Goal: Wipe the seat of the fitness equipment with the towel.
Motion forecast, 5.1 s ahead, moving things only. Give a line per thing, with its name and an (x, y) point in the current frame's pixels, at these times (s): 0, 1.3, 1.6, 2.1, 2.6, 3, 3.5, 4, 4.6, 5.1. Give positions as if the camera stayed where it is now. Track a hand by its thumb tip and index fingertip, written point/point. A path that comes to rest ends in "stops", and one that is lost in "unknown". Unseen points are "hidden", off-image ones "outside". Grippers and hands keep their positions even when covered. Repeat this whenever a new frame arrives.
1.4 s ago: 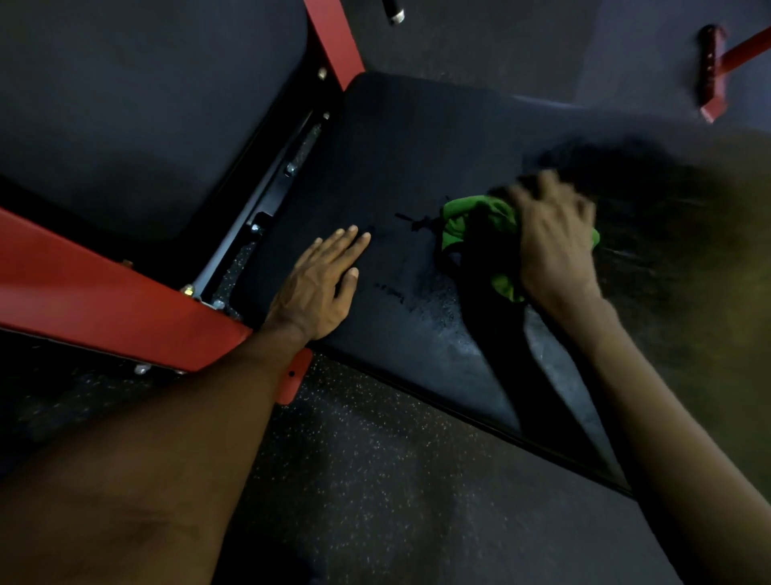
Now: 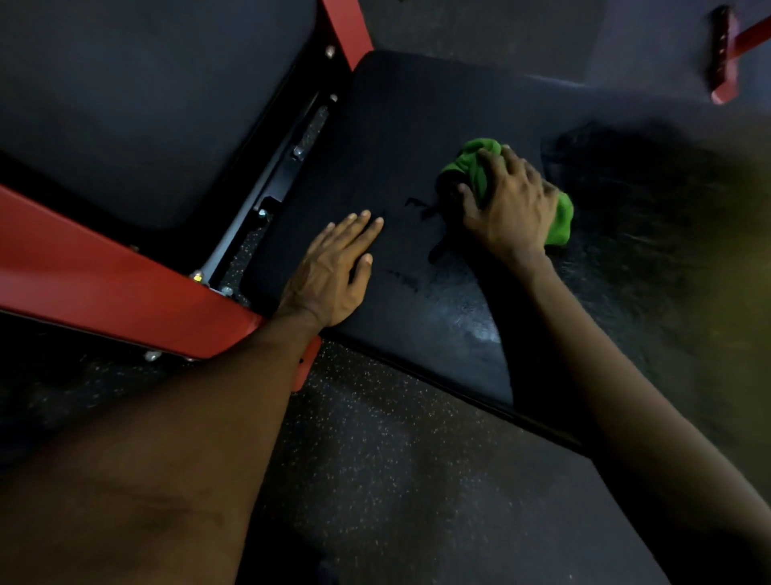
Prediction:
green and gray towel: (504, 195) (463, 293) (486, 351) (405, 329) (431, 348) (432, 327) (427, 318) (403, 321) (368, 306) (406, 334)
left hand: (363, 255)/(373, 218) (366, 255)/(373, 218) (346, 275)/(354, 238) (339, 280)/(350, 242) (345, 346)/(339, 273) (346, 345)/(339, 273) (347, 344)/(338, 274) (349, 345)/(338, 274) (327, 337)/(311, 267) (331, 340)/(322, 265)
right hand: (454, 197)/(476, 163) (415, 299)/(436, 260) (444, 359)/(467, 312) (360, 338)/(375, 295) (382, 366)/(406, 308) (440, 315)/(452, 283) (396, 352)/(420, 303) (358, 349)/(378, 310) (331, 357)/(350, 290) (379, 378)/(383, 330)

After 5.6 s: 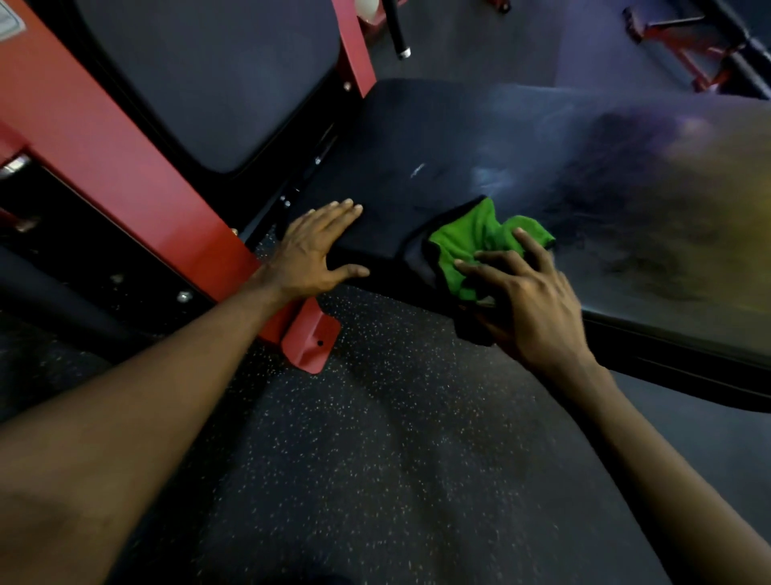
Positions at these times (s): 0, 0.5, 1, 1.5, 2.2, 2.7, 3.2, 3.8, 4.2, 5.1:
green and gray towel: (482, 256) (493, 260) (470, 249) (547, 276) (495, 256) (422, 233) (376, 209) (322, 197) (317, 202) (309, 184)
left hand: (367, 268)/(355, 206) (396, 277)/(383, 216) (397, 276)/(383, 215) (400, 276)/(382, 215) (361, 273)/(368, 217) (359, 273)/(359, 224) (323, 266)/(317, 203) (260, 118)/(271, 90) (236, 119)/(251, 80) (240, 121)/(253, 77)
right hand: (468, 308)/(464, 260) (486, 315)/(476, 266) (437, 292)/(442, 250) (539, 328)/(535, 281) (463, 286)/(469, 257) (397, 258)/(406, 242) (352, 242)/(358, 225) (301, 243)/(301, 217) (297, 242)/(297, 216) (288, 210)/(289, 197)

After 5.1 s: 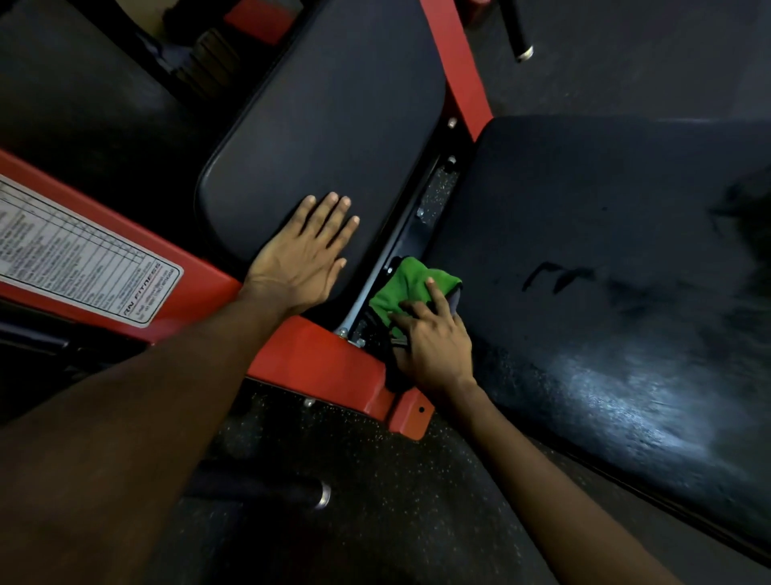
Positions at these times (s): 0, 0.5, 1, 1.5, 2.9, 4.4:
green and gray towel: (412, 302) (465, 246) (435, 269) (467, 262) (481, 233) (489, 192)
left hand: (346, 255)/(357, 207) (346, 255)/(357, 206) (345, 255)/(355, 206) (345, 255)/(356, 205) (365, 193)/(377, 143) (366, 193)/(379, 140)
right hand: (392, 338)/(393, 313) (436, 274)/(444, 257) (398, 290)/(414, 253) (449, 290)/(452, 260) (431, 261)/(453, 223) (470, 223)/(467, 196)

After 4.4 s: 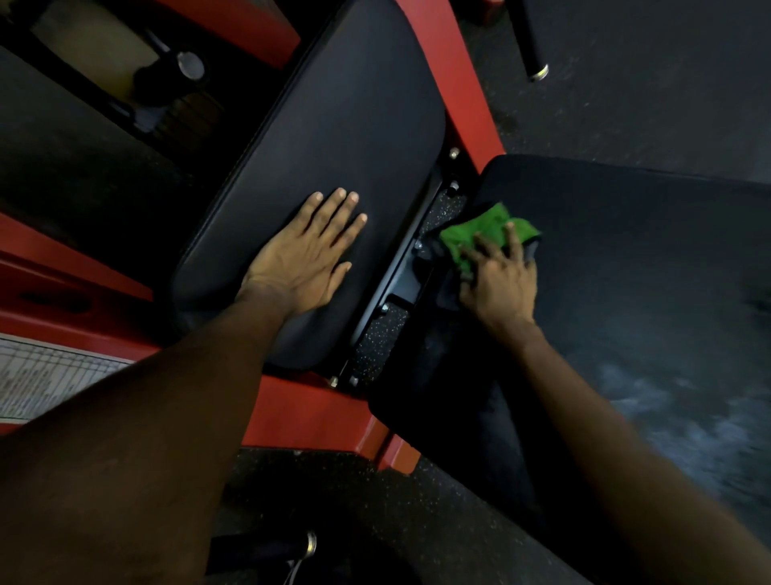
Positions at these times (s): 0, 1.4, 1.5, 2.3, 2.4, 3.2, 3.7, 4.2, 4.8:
green and gray towel: (485, 247) (481, 255) (487, 240) (491, 220) (492, 219) (516, 190) (520, 182) (563, 179) (599, 187)
left hand: (353, 259)/(366, 207) (352, 258)/(364, 205) (353, 259)/(365, 207) (406, 216)/(418, 174) (409, 210)/(424, 167) (406, 214)/(421, 165) stops
right hand: (464, 280)/(463, 248) (440, 265)/(458, 228) (443, 252)/(460, 217) (452, 235)/(465, 203) (452, 235)/(465, 202) (481, 207)/(495, 172) (485, 196)/(500, 164) (526, 191)/(540, 163) (559, 198)/(575, 169)

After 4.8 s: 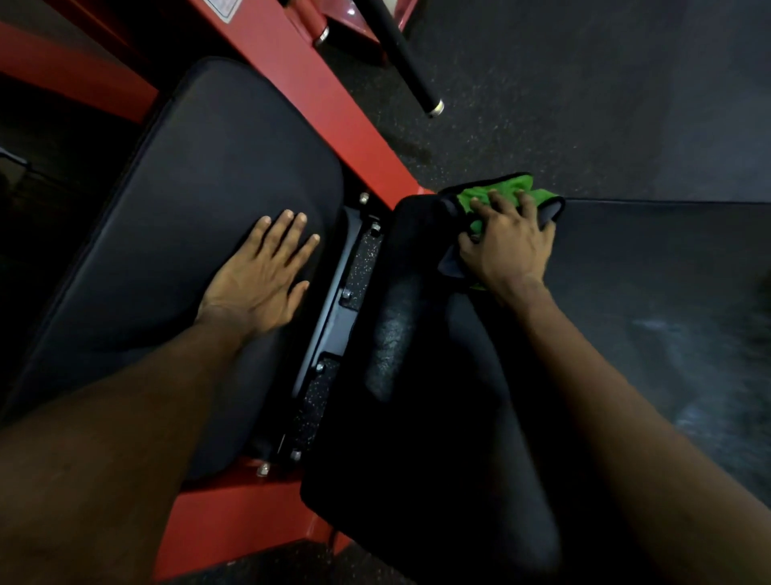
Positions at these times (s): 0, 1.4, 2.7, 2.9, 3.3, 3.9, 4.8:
green and gray towel: (501, 221) (442, 218) (447, 228) (483, 235) (460, 247) (514, 273) (511, 305)
right hand: (464, 237)/(476, 205) (389, 240)/(412, 209) (418, 256)/(413, 232) (471, 256)/(458, 233) (429, 272)/(423, 247) (463, 315)/(469, 286) (494, 352)/(479, 313)

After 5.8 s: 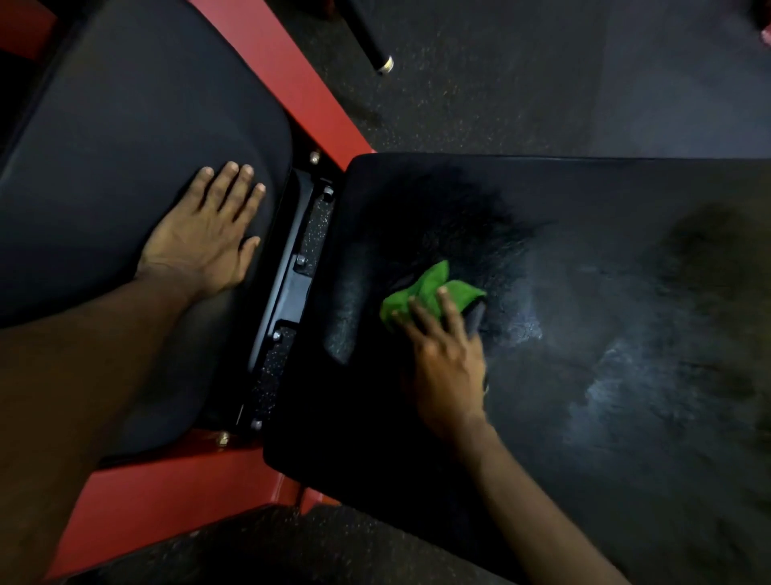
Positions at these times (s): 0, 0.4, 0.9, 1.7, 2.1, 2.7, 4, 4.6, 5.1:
green and gray towel: (434, 309) (507, 279) (459, 310) (451, 417) (483, 410) (429, 410) (581, 259) (553, 207) (606, 191)
left hand: (258, 236)/(263, 177) (258, 235)/(262, 177) (308, 248)/(297, 199) (421, 317)/(422, 275) (420, 315)/(421, 273) (419, 316)/(422, 273) (496, 285)/(488, 245) stops
right hand: (407, 352)/(404, 314) (480, 311)/(478, 274) (428, 359)/(423, 328) (451, 477)/(431, 443) (466, 463)/(453, 421) (404, 453)/(395, 423) (540, 277)/(540, 244) (519, 227)/(515, 202) (556, 206)/(557, 183)

